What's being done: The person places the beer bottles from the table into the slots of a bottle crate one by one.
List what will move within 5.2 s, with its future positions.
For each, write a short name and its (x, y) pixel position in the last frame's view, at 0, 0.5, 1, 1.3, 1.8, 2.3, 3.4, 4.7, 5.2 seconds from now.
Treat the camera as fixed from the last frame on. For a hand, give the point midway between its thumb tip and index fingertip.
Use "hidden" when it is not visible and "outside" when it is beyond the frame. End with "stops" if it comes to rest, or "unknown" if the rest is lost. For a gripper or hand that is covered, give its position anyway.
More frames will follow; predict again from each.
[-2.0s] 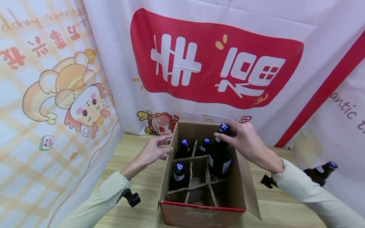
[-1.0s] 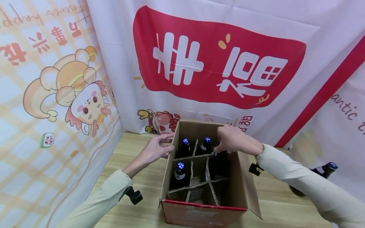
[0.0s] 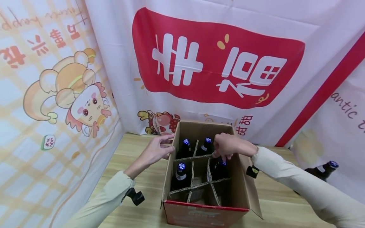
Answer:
right hand: (214, 156) (212, 148) (218, 142) (224, 138) (234, 134) (247, 137) (285, 140) (325, 161) (315, 157)

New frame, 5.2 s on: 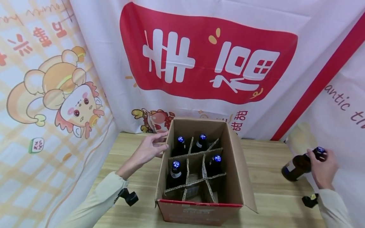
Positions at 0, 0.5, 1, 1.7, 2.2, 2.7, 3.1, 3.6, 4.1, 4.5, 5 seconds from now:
dark beer bottle with blue cap: (301, 165) (293, 164) (288, 163) (281, 154) (278, 144) (273, 139) (270, 128) (248, 134) (222, 154) (205, 172) (198, 186)
right hand: (309, 151) (299, 152) (294, 150) (287, 141) (281, 127) (277, 121) (277, 106) (253, 108) (221, 126) (200, 147) (190, 169)

